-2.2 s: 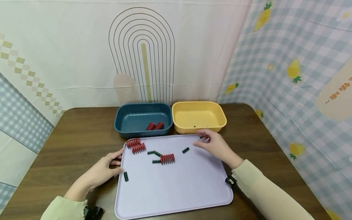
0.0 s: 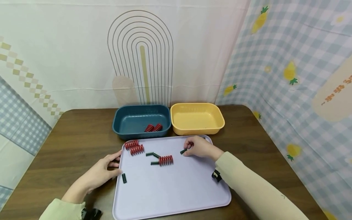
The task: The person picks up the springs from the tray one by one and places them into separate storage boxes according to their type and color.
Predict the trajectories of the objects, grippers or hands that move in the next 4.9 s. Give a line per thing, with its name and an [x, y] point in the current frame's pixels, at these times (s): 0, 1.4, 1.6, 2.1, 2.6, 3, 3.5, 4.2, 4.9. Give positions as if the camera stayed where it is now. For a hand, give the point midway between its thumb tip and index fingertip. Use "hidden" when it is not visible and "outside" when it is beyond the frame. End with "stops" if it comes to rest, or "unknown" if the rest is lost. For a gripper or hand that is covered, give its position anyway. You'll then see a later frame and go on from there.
small dark green spring: [184, 151] [183, 151] [183, 151] [182, 152] [184, 146] [191, 129] [193, 119] [194, 122] [196, 126]
right hand: [186, 152] [187, 150] [186, 151] [186, 152] [187, 147] [194, 130] [197, 120] stops

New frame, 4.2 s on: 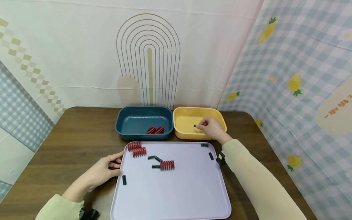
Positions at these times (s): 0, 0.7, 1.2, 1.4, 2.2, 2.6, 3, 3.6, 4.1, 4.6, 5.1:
small dark green spring: [211, 156] [211, 156] [211, 156] [211, 156] [211, 156] [211, 155] [210, 154] [211, 152] [210, 147] [208, 134] [204, 127]
right hand: [200, 126] [199, 126] [203, 130] [204, 135] [210, 153] [211, 154] [210, 155] [210, 154] [210, 149] [208, 137] [204, 128]

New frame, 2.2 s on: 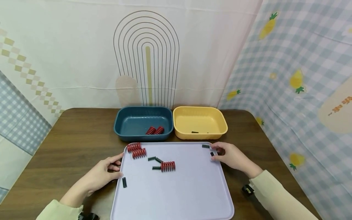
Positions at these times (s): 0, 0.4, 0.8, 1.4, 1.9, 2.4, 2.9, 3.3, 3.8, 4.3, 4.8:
small dark green spring: [212, 155] [213, 155] [212, 155] [213, 153] [212, 148] [211, 135] [208, 129] [205, 125] [204, 123] [205, 130] [205, 130]
right hand: [211, 153] [212, 155] [212, 155] [211, 154] [211, 149] [210, 137] [206, 128] [203, 124] stops

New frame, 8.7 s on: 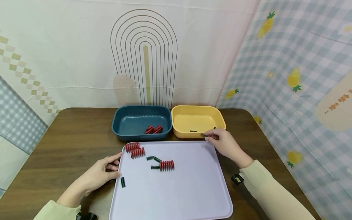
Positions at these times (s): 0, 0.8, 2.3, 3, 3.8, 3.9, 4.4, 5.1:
small dark green spring: [203, 135] [199, 123] [186, 117] stops
left hand: [124, 162] [124, 163] [124, 163] [123, 163] [133, 151] [134, 152] [135, 154] [138, 158]
right hand: [206, 137] [201, 125] [206, 128] [214, 149] stops

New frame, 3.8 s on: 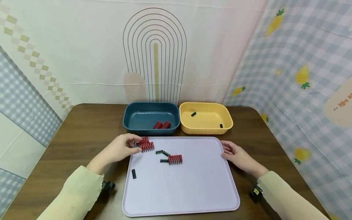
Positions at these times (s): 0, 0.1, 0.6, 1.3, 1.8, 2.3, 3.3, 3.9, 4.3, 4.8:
large red spring: [147, 147] [147, 147] [147, 148] [148, 150] [149, 151] [146, 136] [145, 119] [147, 119] [146, 118] [148, 123]
left hand: [143, 145] [144, 146] [145, 148] [148, 152] [148, 152] [145, 139] [144, 123] stops

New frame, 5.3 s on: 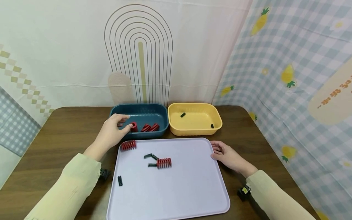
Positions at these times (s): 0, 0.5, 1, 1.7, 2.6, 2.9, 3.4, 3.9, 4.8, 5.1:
small dark green spring: [147, 156] [147, 156] [147, 156] [148, 156] [148, 156] [148, 149] [151, 135] [166, 128] [180, 123] [183, 121]
left hand: [133, 122] [142, 141] [148, 153] [148, 156] [147, 157] [146, 150] [152, 135] [167, 129] [181, 123] [184, 121]

